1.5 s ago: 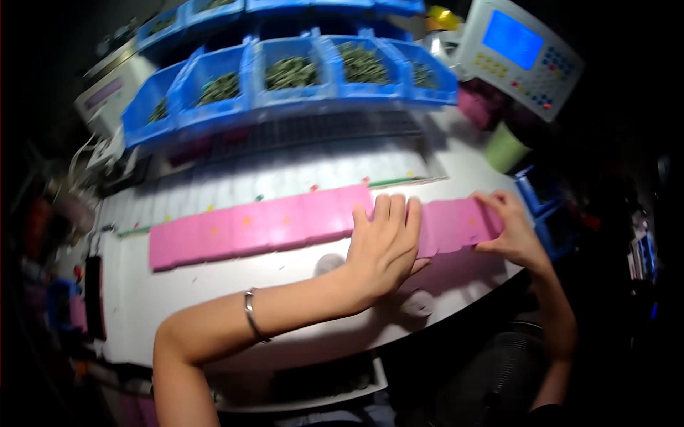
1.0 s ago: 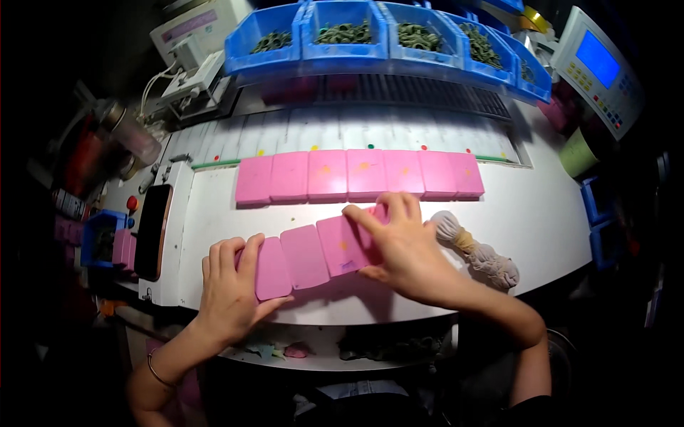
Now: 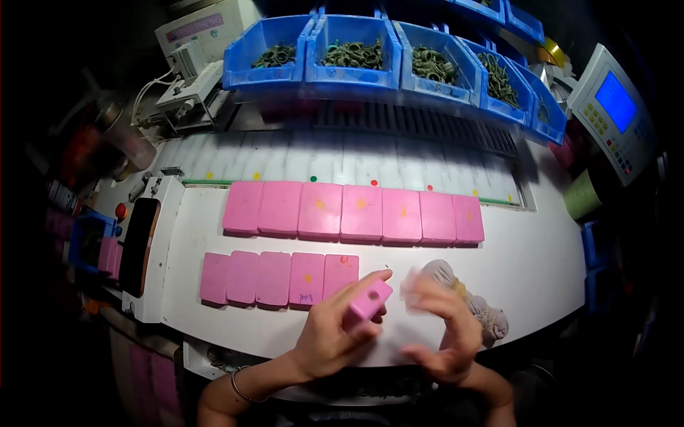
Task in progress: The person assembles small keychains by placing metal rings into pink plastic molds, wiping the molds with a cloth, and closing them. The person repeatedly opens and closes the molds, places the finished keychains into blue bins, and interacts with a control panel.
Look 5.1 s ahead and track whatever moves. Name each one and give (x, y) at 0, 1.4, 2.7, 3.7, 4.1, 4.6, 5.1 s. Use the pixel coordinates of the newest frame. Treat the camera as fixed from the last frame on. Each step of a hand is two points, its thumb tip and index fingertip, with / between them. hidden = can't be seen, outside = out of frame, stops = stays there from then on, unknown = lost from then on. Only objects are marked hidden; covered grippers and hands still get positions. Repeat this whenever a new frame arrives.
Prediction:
pink rubber mold with yellow dot: (369, 301) (387, 303) stops
large pink rubber mold with red writing: (287, 110) hidden (202, 331) (177, 417) (183, 415) stops
thick pink rubber mold: (344, 109) hidden (205, 327) (174, 422) (155, 412) (162, 390) outside
left hand: (383, 331)/(383, 278) (327, 139)/(308, 120) (211, 372)/(156, 306) (183, 423)/(163, 413) (188, 414)/(149, 403) (194, 392)/(154, 377) outside/(133, 423)
right hand: (399, 337)/(402, 313) (413, 144)/(419, 116) (251, 363)/(189, 287) (208, 426)/(162, 398) (185, 411)/(152, 390) (169, 378)/(158, 366) (202, 379)/(185, 373)

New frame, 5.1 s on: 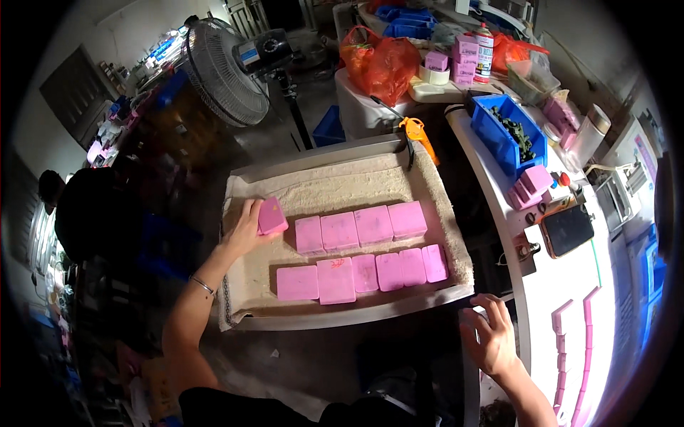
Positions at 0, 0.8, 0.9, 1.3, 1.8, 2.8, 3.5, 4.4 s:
pink rubber mold with yellow dot: (552, 416) (552, 416) (552, 416) (550, 416) (560, 421) (552, 419) outside outside
dark green ring: hidden hidden hidden hidden hidden (563, 419) (564, 426) outside
thick pink rubber mold: (271, 217) (280, 235) (289, 254) hidden hidden hidden hidden hidden
left hand: (277, 237)/(266, 201) (278, 244)/(272, 207) (300, 231)/(293, 192) (542, 376)/(566, 366) (564, 420)/(551, 424) (571, 405)/(545, 426) (560, 422)/outside outside
right hand: (463, 328)/(469, 312) (512, 393)/(528, 378) (537, 399)/(558, 382) (533, 419)/(570, 412) (552, 426)/(574, 421) (561, 424)/(569, 419) outside outside

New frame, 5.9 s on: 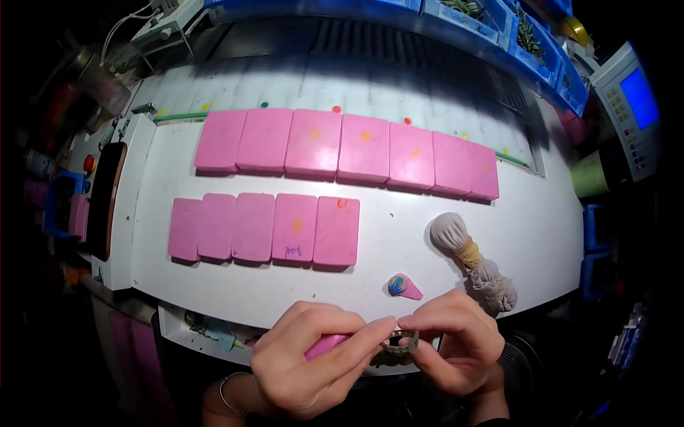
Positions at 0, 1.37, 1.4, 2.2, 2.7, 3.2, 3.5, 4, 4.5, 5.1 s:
pink rubber mold with yellow dot: (327, 347) hidden hidden (423, 290) (424, 313) (362, 301) (346, 278) (349, 282) (350, 275) (357, 265)
tied grey cloth pouch: (472, 262) (472, 262) (472, 262) (472, 262) (472, 262) (454, 257) (412, 291) (418, 280) (410, 277) (398, 273)
left hand: (363, 340)/(386, 318) (277, 214)/(327, 228) (282, 215)/(331, 230) (377, 247)/(409, 241) (409, 351)/(419, 235) (336, 274)/(363, 248) (319, 279)/(344, 237) (320, 276)/(342, 232) (316, 264)/(342, 220) (348, 260)/(359, 223)
right hand: (407, 340)/(409, 318) (627, 156)/(630, 147) (627, 157)/(630, 148) (457, 303)/(459, 284) (434, 281)/(411, 296) (460, 273)/(456, 231) (415, 307)/(413, 279) (406, 325)/(399, 281) (407, 319)/(400, 276) (410, 319)/(400, 267)

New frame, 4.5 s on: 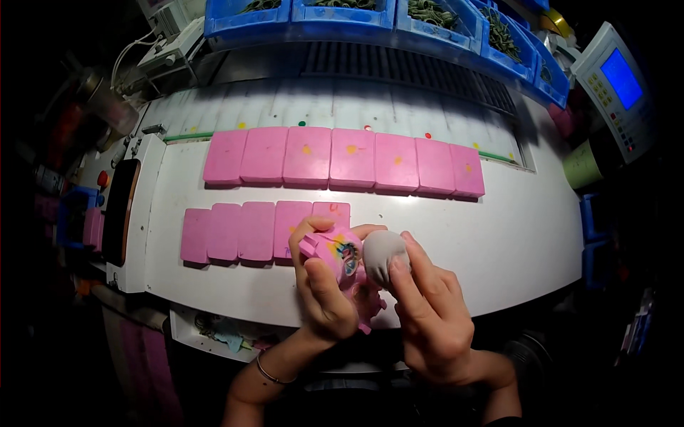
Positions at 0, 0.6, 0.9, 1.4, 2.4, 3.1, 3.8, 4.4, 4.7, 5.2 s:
pink rubber mold with yellow dot: (342, 267) (347, 266) (312, 286) (350, 275) (328, 298) (340, 321) (365, 324) (372, 298) (374, 296) (390, 287)
tied grey cloth pouch: (398, 269) (386, 265) (404, 292) (392, 294) (427, 255) (453, 270) stops
left hand: (311, 255)/(335, 220) (340, 254)/(352, 224) (317, 254)/(326, 201) (337, 248)/(346, 211) (323, 285)/(348, 254) (332, 355)/(350, 283) (324, 341)/(353, 290) (311, 270)/(345, 257) (314, 236)/(360, 258) (331, 273)/(387, 283)
right hand: (398, 309)/(386, 266) (401, 310)/(385, 258) (407, 323)/(384, 287) (418, 317)/(393, 279) (423, 243)/(434, 242) (374, 316)/(374, 306) (390, 326)/(377, 312) (382, 331)/(376, 290) (383, 330)/(392, 305) (394, 311)/(412, 280)

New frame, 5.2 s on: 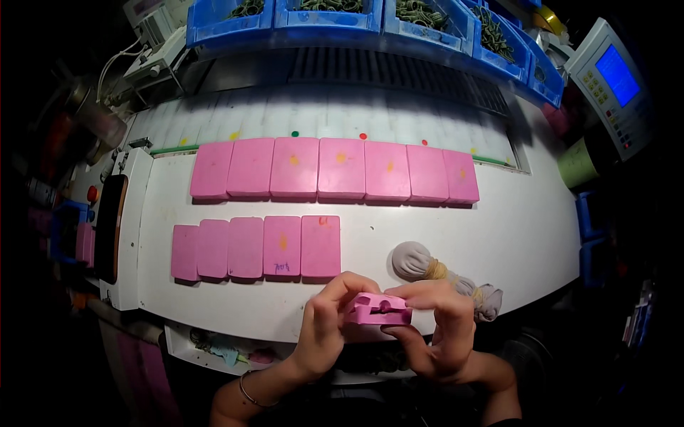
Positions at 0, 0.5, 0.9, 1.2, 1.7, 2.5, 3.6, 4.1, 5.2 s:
pink rubber mold with yellow dot: (378, 311) (350, 282) (154, 100) (152, 97) (138, 104) hidden hidden hidden hidden
pink rubber mold with red mark: (321, 247) (321, 247) (318, 248) (326, 256) (314, 270) (336, 294) (338, 309) (333, 305) (340, 349)
dark green ring: hidden hidden hidden hidden hidden hidden (350, 290) (339, 299) (348, 335)
left hand: (319, 292)/(379, 296) (349, 287)/(377, 273) (174, 108)/(172, 115) (162, 108)/(153, 103) (339, 297)/(338, 249) (311, 246)/(353, 255) (327, 273)/(367, 278) (310, 259)/(351, 300) (366, 334)/(366, 319)
right hand: (386, 325)/(403, 297) (375, 301)/(379, 257) (332, 289)/(323, 224) (334, 291)/(337, 218) (333, 317)/(352, 285) (371, 314)/(390, 276) (373, 274)/(365, 264) (360, 309)/(362, 297) (399, 350)/(417, 359)

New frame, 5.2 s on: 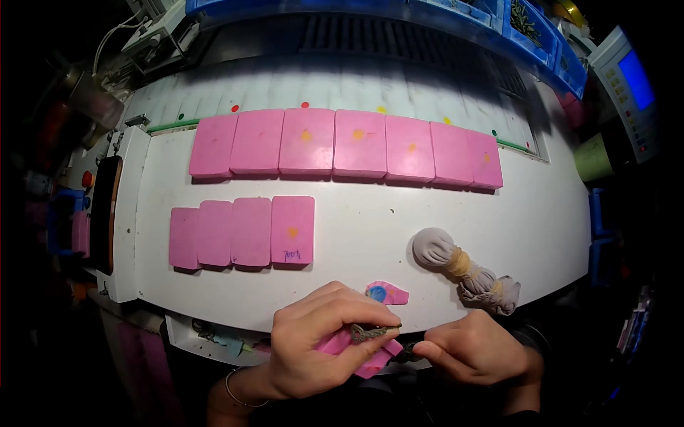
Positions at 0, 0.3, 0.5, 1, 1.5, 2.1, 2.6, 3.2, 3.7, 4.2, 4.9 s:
pink rubber mold with red mark: (363, 352) (356, 351) (356, 361) (360, 368) (336, 344) (362, 367) (381, 322) (321, 238) (375, 293) (378, 289) (342, 284)
tied grey cloth pouch: (465, 270) (465, 270) (465, 270) (465, 270) (465, 270) (465, 270) (465, 270) (465, 270) (465, 270) (449, 276) (432, 279)
dark green ring: (369, 333) (390, 341) (390, 347) (406, 351) (413, 342) (412, 326) (419, 294) hidden hidden hidden hidden
left hand: (388, 331)/(391, 317) (394, 336)/(403, 318) (389, 341)/(401, 319) (378, 342)/(399, 324) (381, 336)/(399, 328) (387, 340)/(392, 319) (398, 301)/(398, 285) (261, 219)/(326, 207) (351, 246)/(411, 256) (363, 269)/(382, 234) (316, 292)/(330, 244)
right hand: (419, 347)/(436, 356) (420, 343)/(422, 324) (401, 348)/(403, 333) (415, 344)/(416, 333) (419, 333)/(413, 320) (418, 335)/(408, 310) (432, 303)/(430, 282) outside (434, 262)/(443, 211) (440, 285)/(433, 238) (444, 300)/(428, 255)

